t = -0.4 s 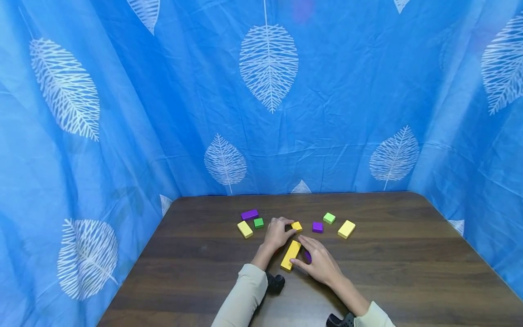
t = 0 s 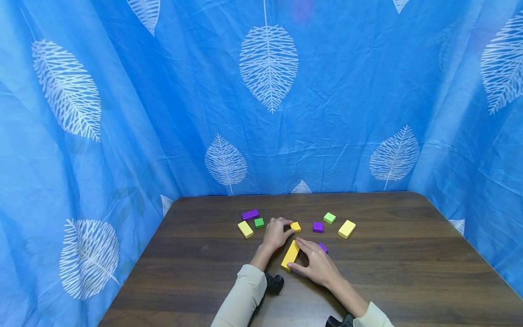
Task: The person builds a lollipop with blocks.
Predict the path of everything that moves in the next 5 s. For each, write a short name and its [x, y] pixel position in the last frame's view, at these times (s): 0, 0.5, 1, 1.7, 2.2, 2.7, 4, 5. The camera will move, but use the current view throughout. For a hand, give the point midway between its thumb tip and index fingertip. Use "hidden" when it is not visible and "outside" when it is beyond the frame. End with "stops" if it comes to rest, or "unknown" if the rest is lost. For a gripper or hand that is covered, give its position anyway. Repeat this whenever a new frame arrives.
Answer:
long yellow block: [291, 256] [290, 255] [290, 259] [295, 289] [295, 294] [295, 293] [295, 290] [295, 288]
small yellow square block: [296, 227] [295, 228] [292, 228] [289, 252] [291, 262] stops
left hand: [296, 227] [295, 227] [293, 227] [289, 253] [292, 262] stops
right hand: [294, 254] [292, 259] [291, 263] [296, 294] [296, 300] [296, 303] [296, 299] [299, 282]

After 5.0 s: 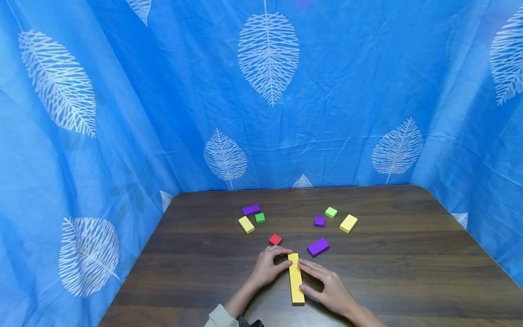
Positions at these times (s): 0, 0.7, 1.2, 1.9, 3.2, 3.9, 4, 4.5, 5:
purple rectangular block: [318, 247] [318, 247] [318, 247] [318, 247] [319, 246] [315, 244] [314, 243] [298, 239] [291, 242]
small red square block: [275, 240] [275, 240] [275, 240] [275, 240] [275, 240] [275, 240] [275, 240] [263, 238] [257, 238]
left hand: [295, 258] [295, 258] [295, 258] [295, 255] [316, 247] [313, 245] [312, 244] [295, 239] [288, 242]

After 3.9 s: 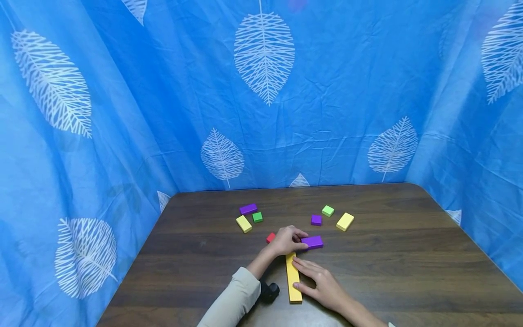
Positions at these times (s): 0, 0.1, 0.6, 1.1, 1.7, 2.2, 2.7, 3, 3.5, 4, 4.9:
purple rectangular block: [312, 243] [312, 242] [295, 238] [288, 241] [290, 246] stops
small red square block: [270, 238] [270, 238] [261, 237] [255, 237] [255, 237] [255, 237] [255, 237] [255, 237] [255, 237] [255, 237] [266, 230]
left hand: [310, 243] [309, 243] [292, 237] [285, 241] [287, 246] [287, 248] [287, 248] [287, 248] [277, 238] [257, 234] [267, 230]

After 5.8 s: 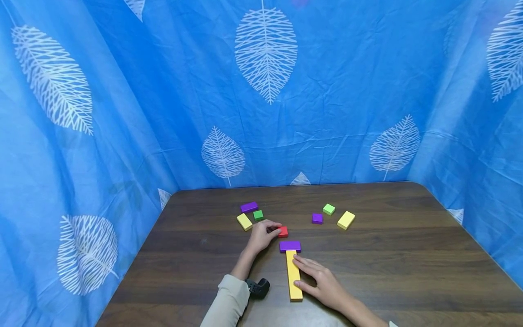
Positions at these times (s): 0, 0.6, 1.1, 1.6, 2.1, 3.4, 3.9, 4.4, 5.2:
small red square block: [283, 232] [294, 235] stops
small green square block: [258, 215] [258, 215] [258, 215] [258, 215] hidden [266, 217] [278, 231] [281, 234] [285, 235]
left hand: [283, 229] [294, 233] [295, 234] [295, 234] [273, 214] [267, 217] [280, 230] [283, 233] [286, 234]

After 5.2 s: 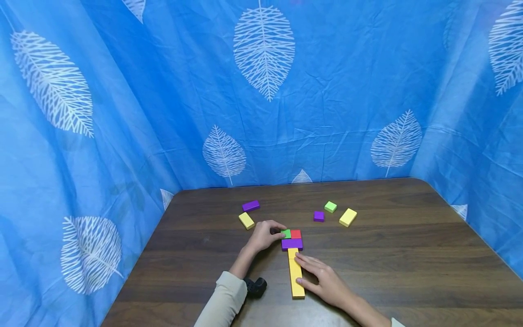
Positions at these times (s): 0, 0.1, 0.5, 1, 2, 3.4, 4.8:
pale yellow rectangular block: [247, 221] [247, 221] [247, 221] [247, 221] [247, 219] [275, 229] [276, 231]
left hand: [288, 233] [288, 233] [288, 233] [286, 230] [247, 219] [276, 229] [278, 230]

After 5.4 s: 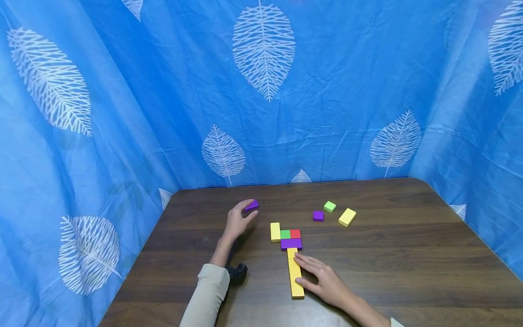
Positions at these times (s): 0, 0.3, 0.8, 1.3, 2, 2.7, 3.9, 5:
purple rectangular block: [251, 205] [251, 205] [251, 206] [277, 203] [293, 207] stops
left hand: [257, 206] [250, 201] [249, 207] [273, 201] [291, 206] [287, 202] [278, 227] [277, 228]

